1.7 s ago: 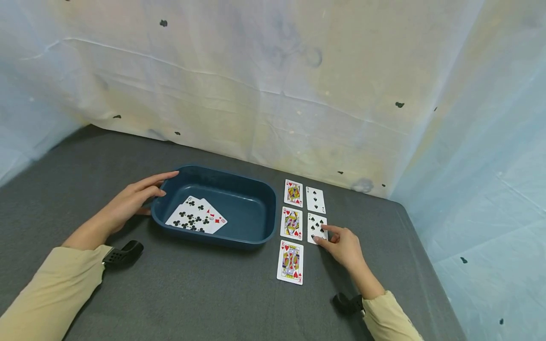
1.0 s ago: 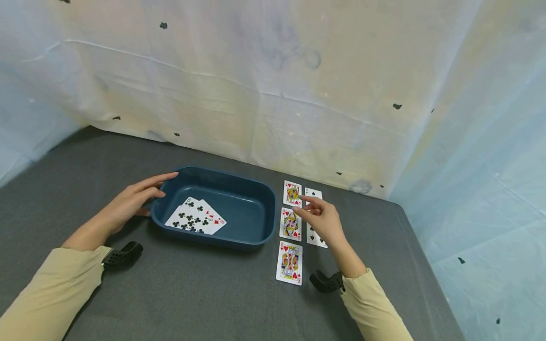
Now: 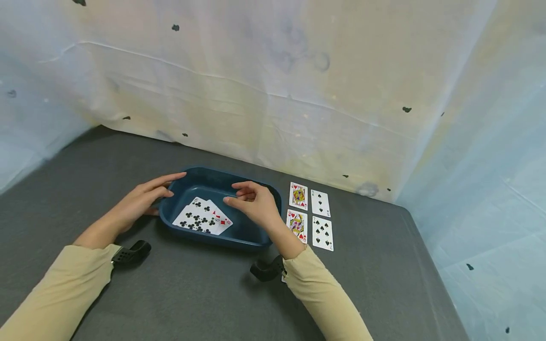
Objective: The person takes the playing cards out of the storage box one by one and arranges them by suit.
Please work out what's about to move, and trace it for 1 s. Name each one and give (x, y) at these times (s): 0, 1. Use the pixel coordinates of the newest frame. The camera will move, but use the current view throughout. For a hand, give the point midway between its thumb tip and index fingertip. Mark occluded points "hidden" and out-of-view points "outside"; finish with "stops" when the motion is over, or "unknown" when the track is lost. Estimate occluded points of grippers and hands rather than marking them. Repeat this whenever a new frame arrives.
right hand: (225, 194) (201, 222)

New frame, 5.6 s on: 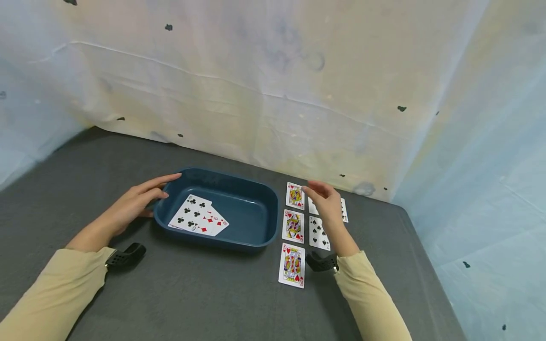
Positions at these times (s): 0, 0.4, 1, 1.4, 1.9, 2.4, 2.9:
right hand: (303, 186) (277, 184) (223, 187) (201, 193) (194, 205) (194, 214) (201, 197)

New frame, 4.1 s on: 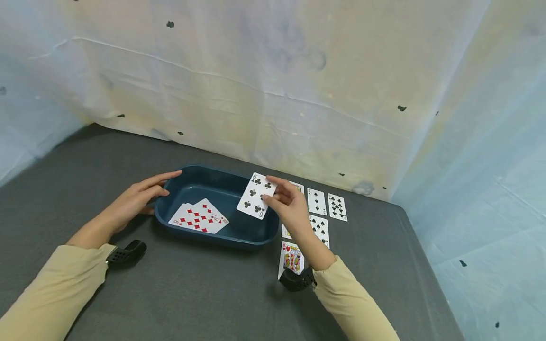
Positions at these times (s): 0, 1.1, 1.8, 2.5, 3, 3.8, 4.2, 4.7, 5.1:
six of clubs card: (257, 196) (335, 218) (343, 233) stops
right hand: (261, 188) (338, 214) (343, 225) (337, 227) (315, 208) (255, 190) (230, 191) (211, 201) (202, 214)

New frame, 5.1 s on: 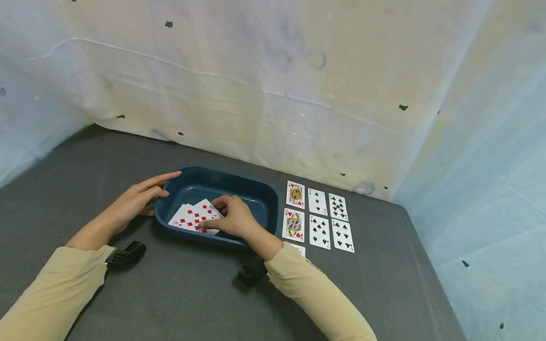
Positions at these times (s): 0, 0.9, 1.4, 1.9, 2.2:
nine of diamonds card: (191, 219) (220, 202) (244, 182) (283, 178) (306, 179)
right hand: (202, 215) (218, 200) (244, 177) (282, 175) (304, 176)

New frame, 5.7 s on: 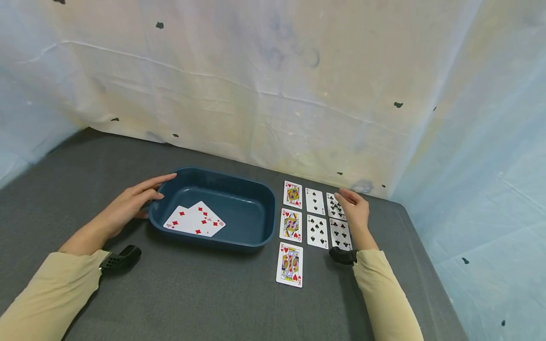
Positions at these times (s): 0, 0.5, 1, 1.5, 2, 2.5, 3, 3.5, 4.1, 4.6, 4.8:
four of diamonds card: (187, 221) (187, 221) (187, 221) (187, 221) (187, 221) (187, 221) (188, 220) (203, 210) (220, 204) (249, 207) (268, 207)
right hand: (336, 193) (310, 185) (282, 181) (243, 184) (211, 187) (195, 207) (193, 219) (206, 213) (218, 197) (248, 202) (266, 202)

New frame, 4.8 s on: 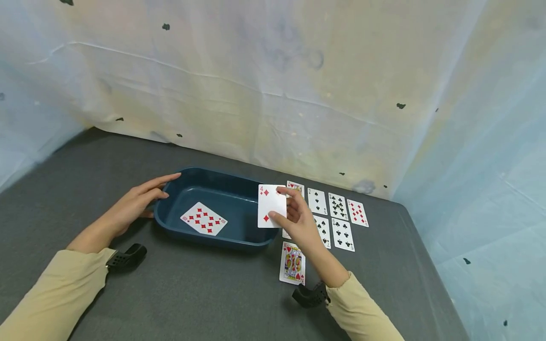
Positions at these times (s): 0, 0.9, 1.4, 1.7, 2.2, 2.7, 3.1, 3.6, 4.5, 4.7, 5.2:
four of diamonds card: (272, 207) (335, 219) (355, 224) (364, 233) (366, 239) stops
right hand: (270, 202) (334, 215) (354, 221) (363, 227) (363, 239) (361, 240) (349, 220) (312, 196) (248, 188) (237, 191) (214, 199)

